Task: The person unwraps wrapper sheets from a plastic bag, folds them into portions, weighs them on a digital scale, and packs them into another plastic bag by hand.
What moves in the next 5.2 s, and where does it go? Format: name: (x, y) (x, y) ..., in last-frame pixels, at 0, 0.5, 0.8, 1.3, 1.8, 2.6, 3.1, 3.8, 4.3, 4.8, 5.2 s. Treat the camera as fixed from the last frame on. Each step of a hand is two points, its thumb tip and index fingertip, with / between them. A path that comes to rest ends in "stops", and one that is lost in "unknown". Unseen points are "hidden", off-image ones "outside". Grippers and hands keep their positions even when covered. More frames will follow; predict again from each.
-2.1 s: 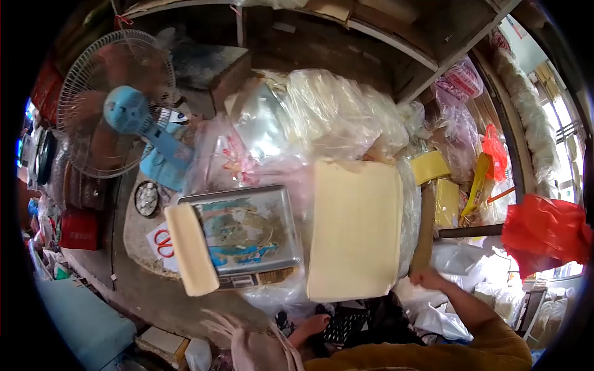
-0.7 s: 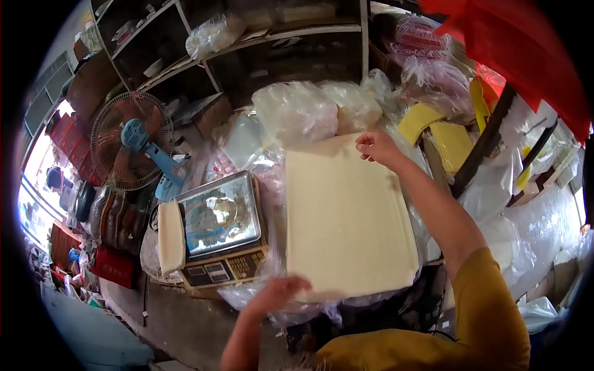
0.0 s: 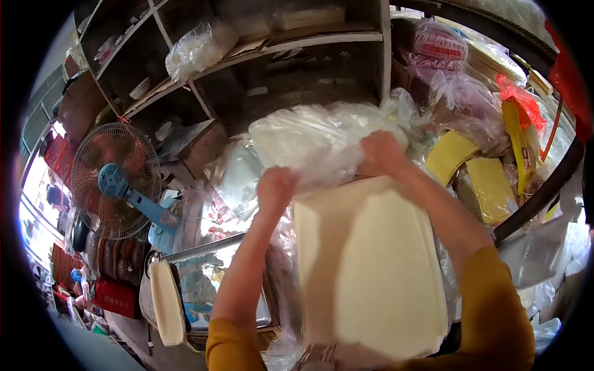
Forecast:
clear plastic bag: (302, 144) (288, 150) (288, 153) (323, 193) (342, 218) (391, 320) stops
thick bundle of folded wrapper sheets: (299, 139) (291, 143) (292, 145) (337, 192) (349, 216) (390, 323) stops
clear plastic bag: hidden hidden hidden hidden (267, 200) (326, 176) (346, 249) (348, 266) (328, 238) (337, 249) (323, 267)
small bundle of folded wrapper sheets: hidden hidden hidden hidden (267, 202) (322, 168) (345, 231) (337, 263) (320, 233) (326, 239) (276, 204)
left hand: (298, 175)/(289, 176) (279, 213)/(276, 208) (262, 210)/(264, 207) (298, 322)/(285, 298) (314, 282)/(294, 267) (323, 189)/(323, 192) (317, 262)/(347, 255) (285, 292)/(277, 266) (299, 279)/(304, 266) (334, 292)/(331, 280) (347, 282)/(355, 263)
right hand: (373, 160)/(366, 150) (299, 170)/(296, 166) (313, 171)/(313, 166) (373, 181)/(377, 175) (380, 224)/(384, 215) (373, 194)/(379, 182) (387, 201)/(384, 195) (395, 278)/(385, 243) (374, 272)/(369, 255) (380, 260)/(375, 252) (358, 288)/(355, 268)

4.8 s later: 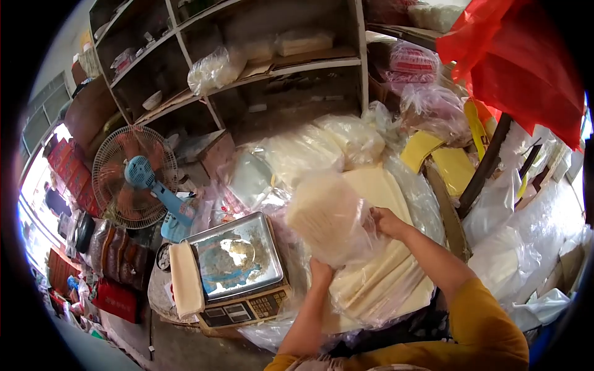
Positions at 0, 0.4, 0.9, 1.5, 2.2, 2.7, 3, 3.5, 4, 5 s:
clear plastic bag: (381, 286) (381, 286) (381, 286) (381, 286) (382, 283) (356, 277) (358, 277) (359, 278) (362, 279) (365, 285)
thick bundle of folded wrapper sheets: (379, 286) (379, 286) (379, 286) (379, 286) (381, 285) (358, 284) (364, 282) (375, 287) (373, 295) (373, 295)
clear plastic bag: (332, 218) (323, 217) (444, 154) (439, 142) (452, 154) stops
small bundle of folded wrapper sheets: (323, 211) (288, 178) (272, 175) (275, 166) (253, 185) stops
left hand: (332, 248)/(329, 241) (340, 217)/(345, 207) (336, 227)/(325, 215) (282, 186)/(266, 169) (344, 322)/(350, 297) (379, 303)/(397, 281) (367, 312)/(377, 305) (404, 307)/(409, 294) (396, 303)/(395, 300) (411, 272)/(407, 269)
right hand: (365, 220)/(361, 217) (349, 225)/(345, 210) (461, 164)/(462, 154) (447, 142)/(440, 126) (410, 261)/(423, 247) (407, 308)/(414, 299) (423, 307)/(425, 303) (430, 313)/(428, 308) (447, 272)/(443, 270) (425, 311)/(422, 313)

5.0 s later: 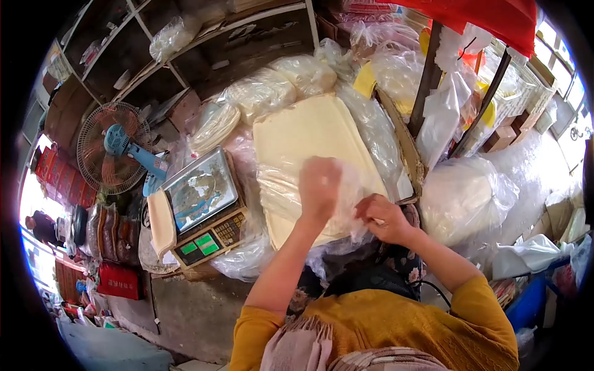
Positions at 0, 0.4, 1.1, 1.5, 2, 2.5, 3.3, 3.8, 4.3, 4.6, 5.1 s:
clear plastic bag: (306, 193) (301, 195) (320, 197) (312, 190) (280, 144) (278, 142) (272, 138) stops
thick bundle of folded wrapper sheets: (302, 193) (302, 193) (314, 197) (304, 190) (350, 212) (236, 159) (183, 194) (166, 206) stops
pinkish folded wrapper sheet: (161, 222) (161, 222) (161, 222) (161, 222) (161, 222) (163, 219) (151, 226) (233, 194) (244, 191) (257, 192) (252, 194)
left hand: (336, 167)/(333, 165) (359, 195)/(362, 177) (298, 213)/(288, 214) (273, 198)/(285, 193) (244, 141)/(247, 139) (152, 219)/(147, 229) (154, 265)/(152, 250) (225, 220)/(228, 209) (228, 199)/(234, 193) (242, 196)/(242, 195) (227, 181)/(229, 178)
right hand: (371, 219)/(365, 219) (379, 218)/(372, 218) (345, 195)/(337, 187) (357, 216)/(351, 207) (402, 235)/(391, 209) (294, 183)/(286, 158) (162, 209)/(168, 186) (226, 194)/(231, 183) (240, 190)/(245, 178) (255, 191)/(257, 177) (254, 192)/(253, 181)

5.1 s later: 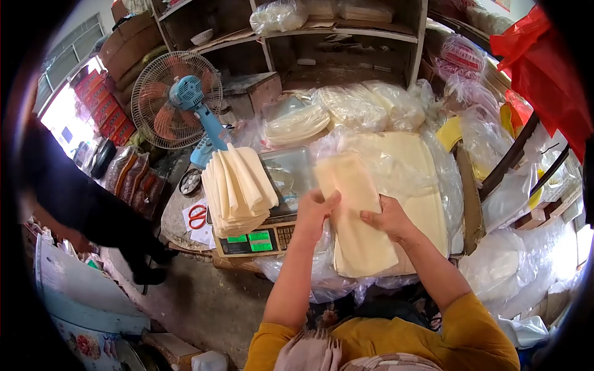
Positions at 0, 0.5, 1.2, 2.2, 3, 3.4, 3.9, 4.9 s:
clear plastic bag: (390, 165) (390, 165) (390, 165) (390, 165) (450, 115) (489, 139) (487, 132) (483, 135)
pinkish folded wrapper sheet: (355, 214) (346, 211) (293, 162) (232, 181) (245, 178) stops
left hand: (337, 193)/(336, 189) (335, 195)/(325, 186) (234, 197)/(231, 184) (209, 204)/(215, 188) (245, 186)/(240, 169) (415, 229)/(428, 215) (368, 264)/(379, 250) (345, 278)/(340, 264)
right hand: (361, 214)/(358, 201) (351, 211)/(350, 199) (302, 171)/(300, 145) (244, 191)/(231, 172) (468, 116)/(465, 113) (483, 175)/(484, 171) (487, 146)/(487, 146) (354, 267)/(358, 264)

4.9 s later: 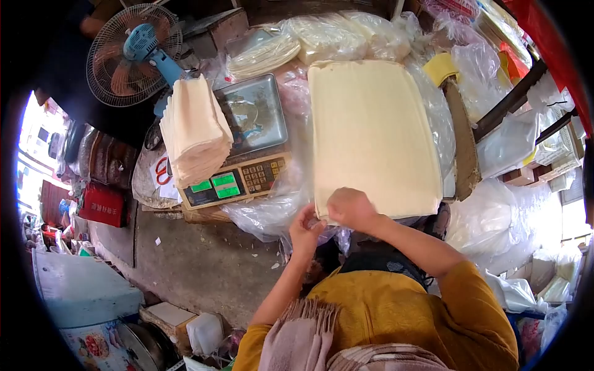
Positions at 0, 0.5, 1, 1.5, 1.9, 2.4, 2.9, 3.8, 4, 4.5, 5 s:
pale cream wrapper sheet: (373, 139) (374, 139) (374, 137) (378, 131) (383, 76) (384, 141) (383, 151) (363, 174) (371, 158) (374, 146) (373, 139)
left hand: (324, 223)/(317, 206) (323, 223)/(317, 206) (325, 218)/(321, 202) (358, 172)/(339, 147) (363, 175)/(347, 151) (353, 185)/(360, 172) (342, 162)/(329, 140) (331, 173)/(309, 150) (340, 199)/(338, 185) (343, 183)/(344, 166) (364, 149)/(356, 128)
right hand: (333, 209)/(337, 206) (338, 193)/(338, 192) (381, 158)/(375, 154) (365, 180)/(373, 158) (418, 74)/(416, 70) (414, 209)/(406, 189) (438, 154)/(440, 150) (410, 201)/(399, 186) (411, 199)/(409, 192) (411, 192)/(411, 163) (401, 151)/(402, 130)

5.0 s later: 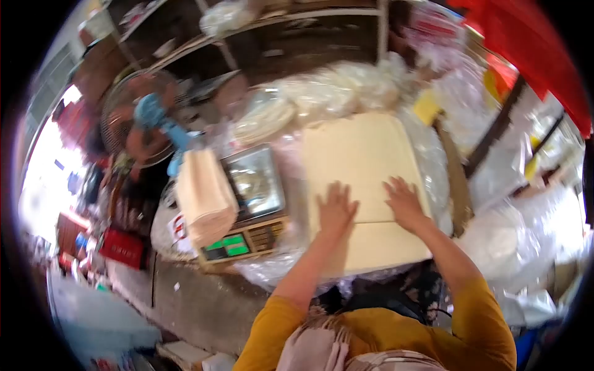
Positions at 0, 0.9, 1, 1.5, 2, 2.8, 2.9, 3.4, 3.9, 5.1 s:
pinkish folded wrapper sheet: (210, 185) (210, 185) (210, 185) (210, 185) (184, 173) (259, 188) (259, 187) (251, 186) (258, 189) (258, 189)
pale cream wrapper sheet: (364, 195) (254, 184) (250, 191) (238, 192) (238, 192) (260, 195) (260, 195) (254, 192) (263, 193) (263, 193)
pale cream wrapper sheet: (360, 162) (360, 162) (360, 162) (360, 162) (360, 162) (360, 162) (360, 162) (360, 162) (360, 162) (380, 193)
left hand: (356, 206)/(347, 187) (196, 191)/(185, 192) (195, 190)/(182, 190) (188, 194)/(182, 197) (168, 187)/(165, 185) (227, 216)/(228, 212) (224, 215)/(226, 210) (261, 190)/(252, 176) (275, 192)/(259, 177) (363, 231)/(357, 212)
right hand: (390, 204)/(389, 184) (274, 190)/(275, 171) (268, 189)/(270, 166) (237, 202)/(234, 188) (196, 191)/(202, 180) (274, 192)/(272, 183) (274, 192)/(273, 183) (273, 191)/(273, 182) (327, 232)/(327, 229) (362, 198)/(361, 196)

